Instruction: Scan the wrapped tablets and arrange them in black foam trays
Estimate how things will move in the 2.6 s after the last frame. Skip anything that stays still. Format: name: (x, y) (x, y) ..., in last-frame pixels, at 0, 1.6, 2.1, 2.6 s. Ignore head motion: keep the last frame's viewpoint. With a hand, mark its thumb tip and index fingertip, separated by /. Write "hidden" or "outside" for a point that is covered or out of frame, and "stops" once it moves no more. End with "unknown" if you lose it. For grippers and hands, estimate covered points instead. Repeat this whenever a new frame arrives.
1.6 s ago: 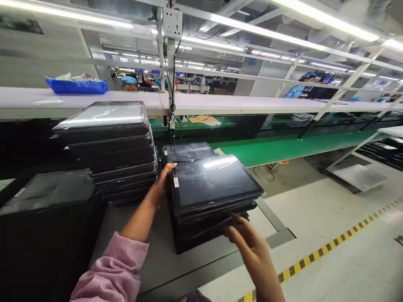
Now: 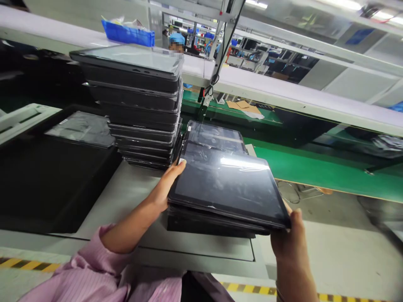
small bunch of wrapped black tablets: (227, 188) (225, 131) (217, 138) (217, 138)
short stack of wrapped black tablets: (211, 225) (211, 225) (223, 198) (225, 196)
left hand: (185, 161)/(191, 162) (212, 118)/(207, 119) (200, 184)/(192, 164) unknown
right hand: (298, 208)/(272, 195) (270, 135)/(263, 136) (279, 215)/(275, 194) (284, 221)/(263, 203)

